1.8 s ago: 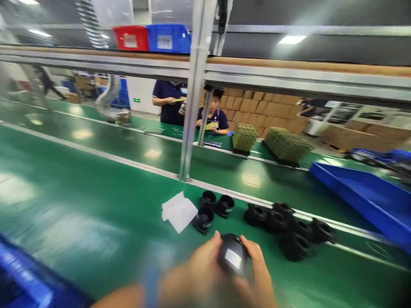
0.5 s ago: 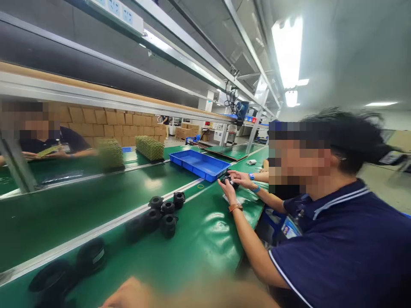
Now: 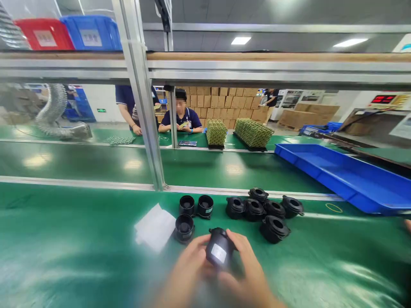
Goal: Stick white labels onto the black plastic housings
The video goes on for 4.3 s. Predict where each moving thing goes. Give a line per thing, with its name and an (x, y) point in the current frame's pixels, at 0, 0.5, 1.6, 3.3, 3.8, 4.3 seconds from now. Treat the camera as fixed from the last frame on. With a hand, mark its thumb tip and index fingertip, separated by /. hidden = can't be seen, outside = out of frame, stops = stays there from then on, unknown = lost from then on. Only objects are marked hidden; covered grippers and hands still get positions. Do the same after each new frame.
black plastic housing: (220, 248) (215, 247) (224, 265) hidden (194, 220) (196, 217)
group of three black plastic housings: (192, 214) (192, 214) (192, 214) hidden (188, 206) (188, 205)
left hand: (205, 248)/(211, 239) (206, 252)/(208, 235) (218, 275)/(216, 240) unknown
right hand: (221, 274)/(226, 237) (218, 265)/(221, 236) (223, 264)/(224, 244) unknown

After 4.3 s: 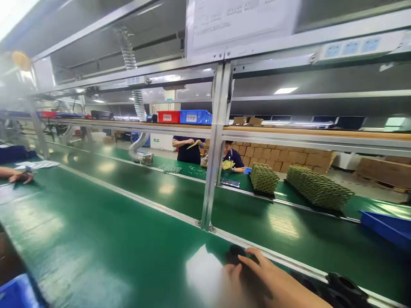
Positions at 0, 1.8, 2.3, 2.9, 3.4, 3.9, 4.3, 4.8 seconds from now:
black plastic housing: (249, 278) hidden hidden outside outside outside outside outside
group of three black plastic housings: (239, 258) hidden hidden outside outside outside outside outside

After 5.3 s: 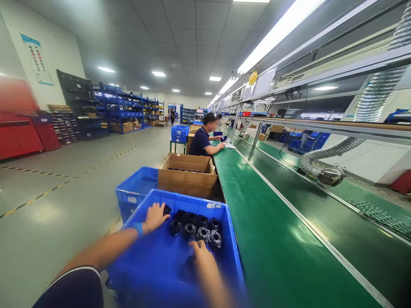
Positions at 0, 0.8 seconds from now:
black plastic housing: (191, 264) (195, 247)
left hand: (168, 213)/(165, 205) (190, 271)/(197, 239)
right hand: (204, 263)/(189, 245) (207, 248)/(203, 237)

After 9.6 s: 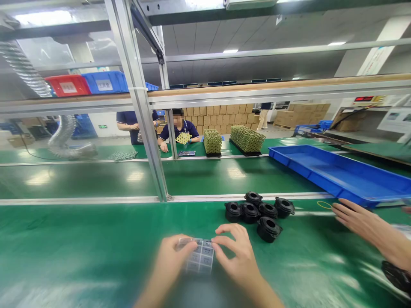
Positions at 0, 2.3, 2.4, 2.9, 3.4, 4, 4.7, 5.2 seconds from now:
white label sheet: (198, 255) (180, 225) stops
black plastic housing: (268, 228) hidden (221, 237) (216, 240) (209, 250) (215, 259) (210, 246) (203, 238)
small white label: hidden hidden (226, 216) (212, 217) (201, 223) (200, 224) (210, 215) (212, 226)
small white label: hidden hidden (238, 211) (222, 209) (207, 212) (209, 215) (218, 211) (216, 209)
left hand: (196, 242)/(195, 245) (212, 270)/(200, 228) (216, 284)/(201, 229) (192, 237)/(205, 238) (196, 238)/(211, 247) (199, 247)/(210, 248) (193, 237)/(206, 238) (188, 231)/(199, 231)

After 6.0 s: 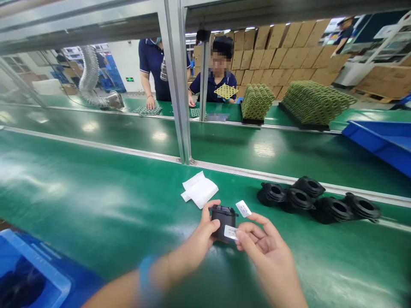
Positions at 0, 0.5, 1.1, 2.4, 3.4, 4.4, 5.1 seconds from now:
small white label: (231, 233) (229, 234) (228, 235) (227, 236) (225, 232) (220, 232) (226, 233)
small white label: (243, 209) (240, 211) (241, 211) (241, 212) (249, 210) (243, 198) (244, 198)
left hand: (219, 219)/(219, 204) (217, 222)/(219, 203) (218, 224)/(219, 203) (218, 225)/(219, 203) (218, 226)/(216, 203) (205, 208)/(220, 202) (216, 216)/(221, 206)
right hand: (240, 227)/(246, 217) (237, 229)/(245, 220) (236, 228)/(245, 218) (236, 228)/(246, 219) (246, 226)/(253, 217) (226, 240)/(242, 207) (243, 222)/(242, 205)

